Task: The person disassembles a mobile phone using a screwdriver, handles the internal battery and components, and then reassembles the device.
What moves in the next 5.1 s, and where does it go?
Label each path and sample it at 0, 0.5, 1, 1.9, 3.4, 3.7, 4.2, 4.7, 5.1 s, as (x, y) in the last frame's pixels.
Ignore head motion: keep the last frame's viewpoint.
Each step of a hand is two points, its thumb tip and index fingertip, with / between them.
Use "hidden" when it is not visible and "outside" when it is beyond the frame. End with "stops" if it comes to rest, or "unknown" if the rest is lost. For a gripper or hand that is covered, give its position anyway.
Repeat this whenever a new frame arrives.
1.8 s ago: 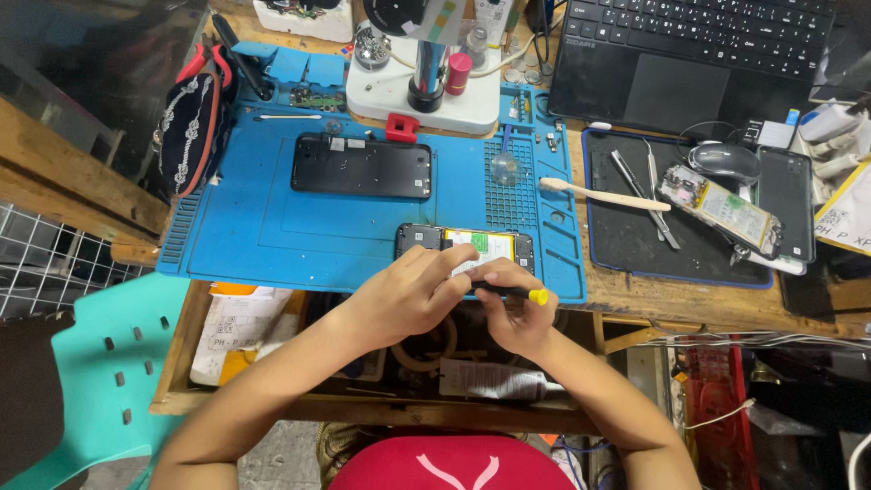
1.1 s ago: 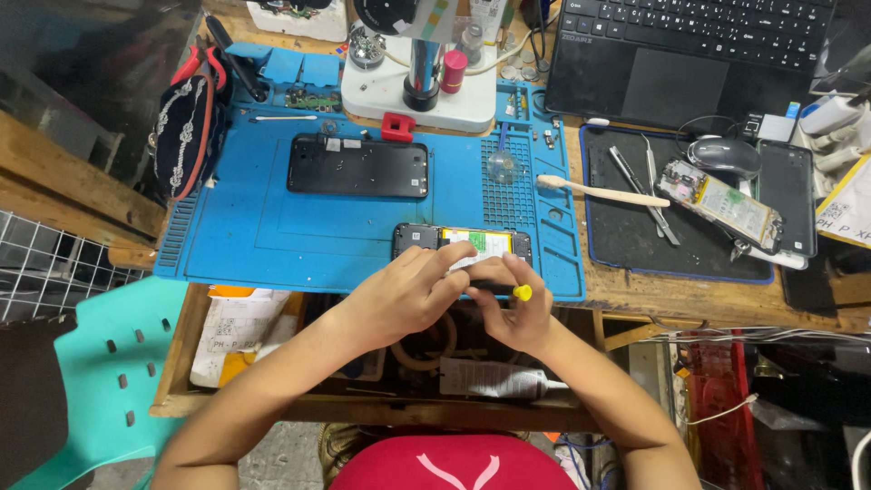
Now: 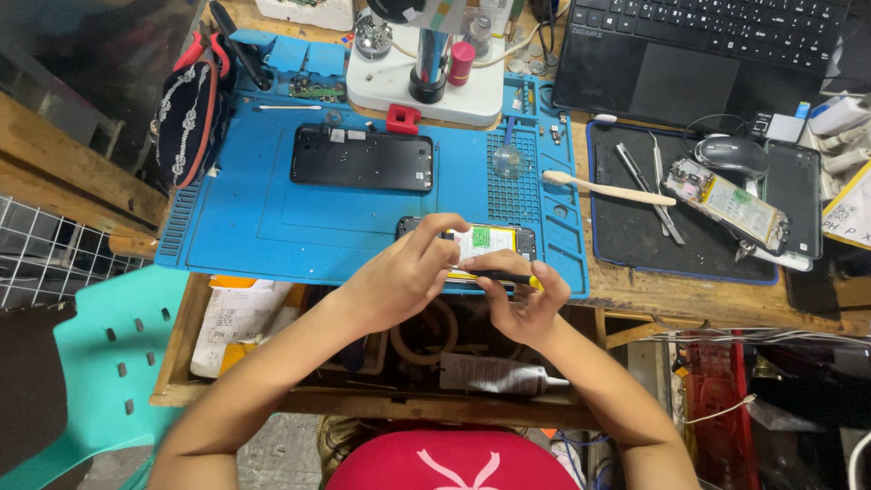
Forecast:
black precision screwdriver with yellow cap: (505, 276) (511, 273) (470, 217) (431, 228) (429, 236) (430, 237) (424, 242) (422, 239) (430, 231)
left hand: (443, 273)/(454, 250) (449, 279)/(453, 244) (406, 226)/(405, 218) (399, 215)/(400, 206) (359, 184)/(357, 177) (360, 183)/(355, 177) (362, 180)/(358, 176) (373, 180)/(369, 173) (392, 218)/(388, 211)
right hand: (484, 276)/(533, 263) (487, 273)/(538, 259) (454, 230)/(493, 186) (420, 242)/(438, 202) (429, 245)/(438, 214) (412, 252)/(437, 215) (412, 254)/(427, 225) (410, 251)/(419, 217) (422, 246)/(431, 207)

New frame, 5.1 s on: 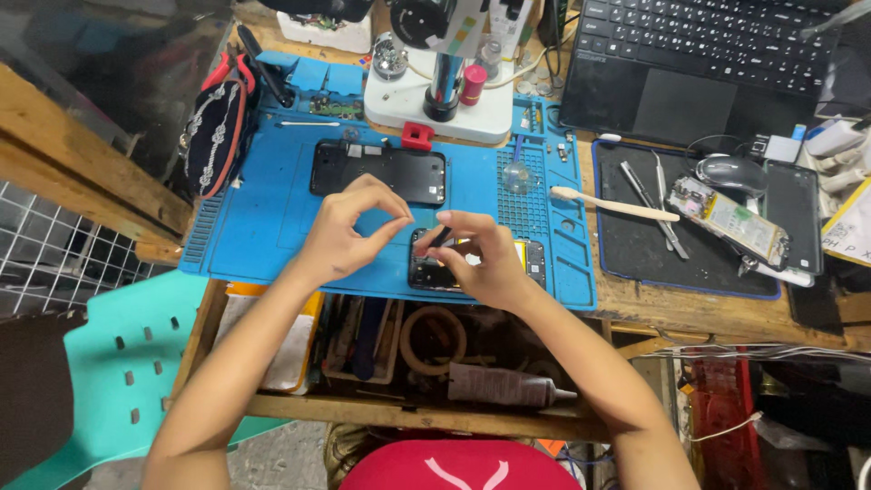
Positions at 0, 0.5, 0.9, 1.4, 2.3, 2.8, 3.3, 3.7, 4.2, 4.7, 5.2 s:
black precision screwdriver with yellow cap: (440, 238) (483, 227) (520, 253) (518, 267) (510, 272) (514, 272) (512, 223) (501, 195) (497, 199) (493, 204) (481, 215)
left hand: (403, 226)/(399, 220) (409, 241)/(386, 232) (426, 265)/(395, 245) (432, 265)/(399, 245) (432, 261)/(400, 243) (436, 263)/(409, 242) (428, 244)/(412, 230) (427, 245)/(428, 231) (411, 251)/(427, 236) (415, 251)/(429, 235) (426, 274)/(430, 237)
right hand: (432, 253)/(440, 215) (459, 238)/(504, 207) (488, 260)/(566, 242) (479, 266)/(556, 265) (472, 267)/(548, 276) (475, 266)/(551, 275) (481, 226)/(543, 210) (478, 205)/(524, 166) (475, 210)/(512, 166) (473, 217)/(509, 169) (464, 234)/(485, 183)

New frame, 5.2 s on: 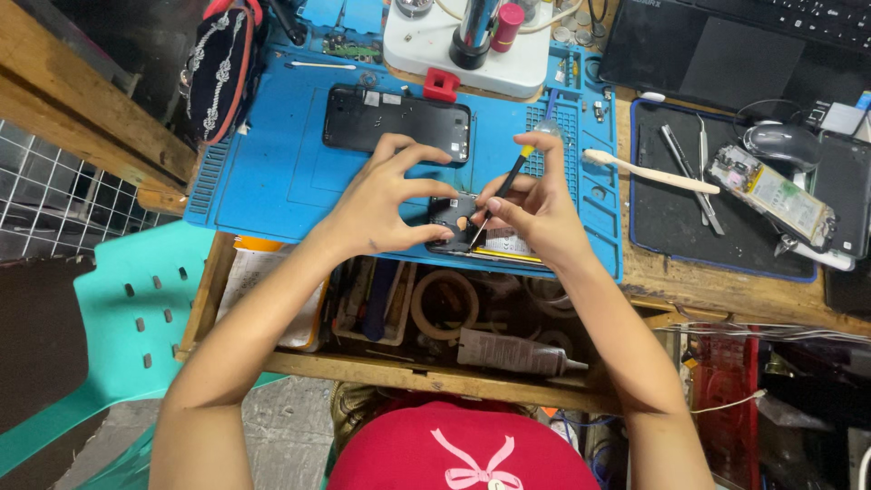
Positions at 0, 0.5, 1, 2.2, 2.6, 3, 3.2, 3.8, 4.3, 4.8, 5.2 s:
black precision screwdriver with yellow cap: (508, 181) (504, 185) (502, 193) (477, 234) (479, 230) (482, 230) (492, 221) (484, 233) (474, 232) stops
left hand: (443, 241)/(451, 201) (441, 241)/(451, 200) (440, 238)/(450, 200) (437, 234)/(447, 196) (437, 234)/(446, 196) (437, 215)/(440, 186) (393, 151)/(399, 142) (369, 128)/(371, 114) (405, 111)/(398, 105) (398, 115)/(398, 94) (413, 91)/(407, 79)
right hand: (488, 200)/(516, 145) (485, 205)/(511, 146) (483, 215)/(511, 158) (479, 248)/(474, 213) (481, 247)/(488, 215) (484, 246)/(496, 213) (479, 237)/(495, 194) (461, 249)/(481, 208) (469, 242)/(475, 213) stops

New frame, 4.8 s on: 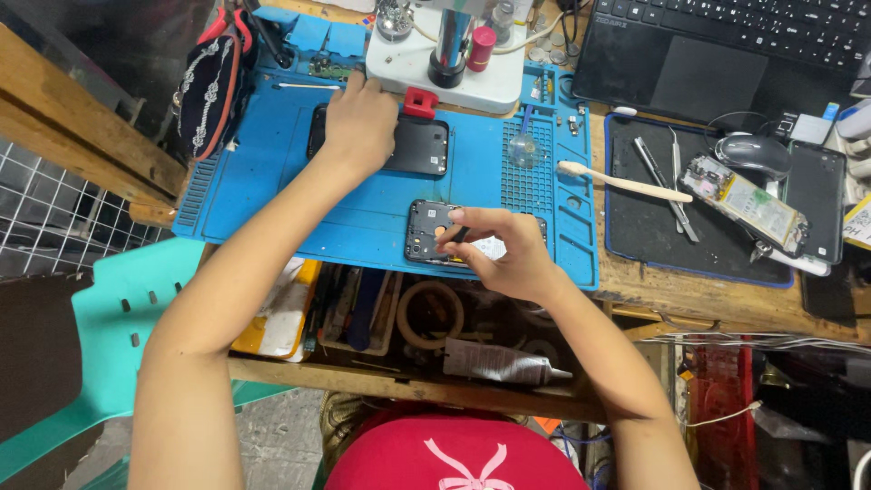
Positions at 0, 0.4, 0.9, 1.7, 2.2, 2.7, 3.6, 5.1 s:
black precision screwdriver with yellow cap: (457, 235) (455, 238) (454, 237) (539, 225) (530, 273) (525, 277) (515, 238) (427, 220)
left hand: (386, 134)/(386, 115) (398, 111)/(392, 100) (419, 193)/(409, 187) (439, 246)/(419, 224) (448, 260)/(430, 235) (448, 259)/(428, 234) (429, 221)/(427, 194) (416, 185)/(413, 179)
right hand: (450, 249)/(454, 214) (447, 250)/(454, 218) (446, 245)/(448, 212) (512, 225)/(588, 203) (499, 260)/(560, 281) (492, 261)/(557, 284) (485, 237)/(547, 232) (415, 231)/(426, 198)

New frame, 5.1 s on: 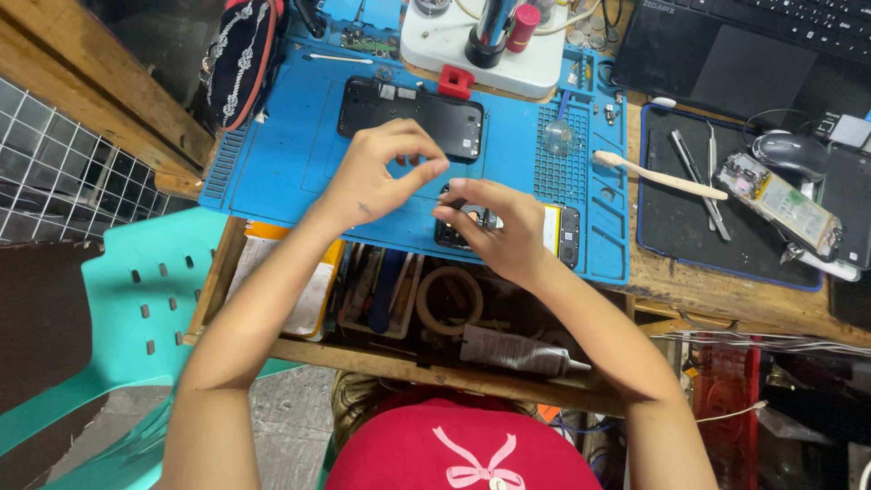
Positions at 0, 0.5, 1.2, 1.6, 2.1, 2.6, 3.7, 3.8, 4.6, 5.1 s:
black precision screwdriver with yellow cap: (455, 204) (456, 193) (456, 185) (460, 186) (464, 182) (459, 183) (460, 185) (458, 185) (460, 190) (496, 156)
left hand: (444, 167)/(441, 160) (461, 205)/(472, 147) (455, 188)/(476, 145) (473, 197)/(486, 144) (463, 190)/(486, 144) (464, 194)/(484, 149) (463, 191)/(486, 142) (456, 189)/(482, 137) (468, 199)/(490, 144) (381, 128)/(389, 99)
right hand: (440, 215)/(456, 182) (452, 210)/(454, 173) (457, 210)/(456, 162) (455, 205)/(463, 164) (455, 206)/(467, 160) (458, 208)/(462, 175) (451, 216)/(463, 170) (456, 212)/(458, 171) (458, 206)/(466, 170) (471, 171)/(513, 109)

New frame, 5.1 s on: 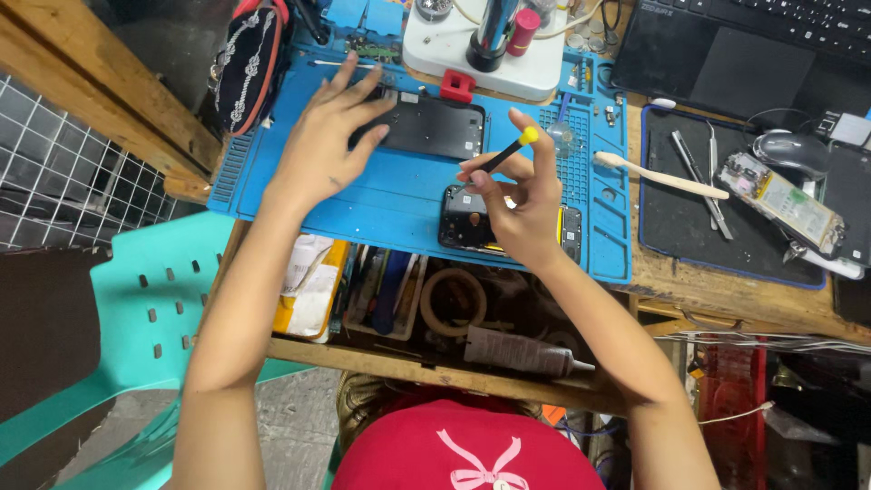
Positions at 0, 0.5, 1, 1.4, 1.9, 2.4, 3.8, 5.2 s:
black precision screwdriver with yellow cap: (499, 158) (485, 177) (485, 180) (484, 180) (482, 182) (480, 182) (480, 184) (563, 246)
left hand: (386, 130)/(394, 103) (389, 139)/(394, 127) (392, 133)/(389, 123) (386, 131)/(386, 115) (387, 118)/(384, 117) (377, 100)/(375, 97) (392, 117)/(385, 106) (472, 204)/(461, 180)
right hand: (475, 173)/(516, 112) (467, 187)/(489, 144) (467, 191)/(486, 148) (469, 193)/(486, 150) (464, 195)/(481, 151) (463, 195)/(480, 152) (463, 196)/(481, 152) (530, 238)/(575, 237)

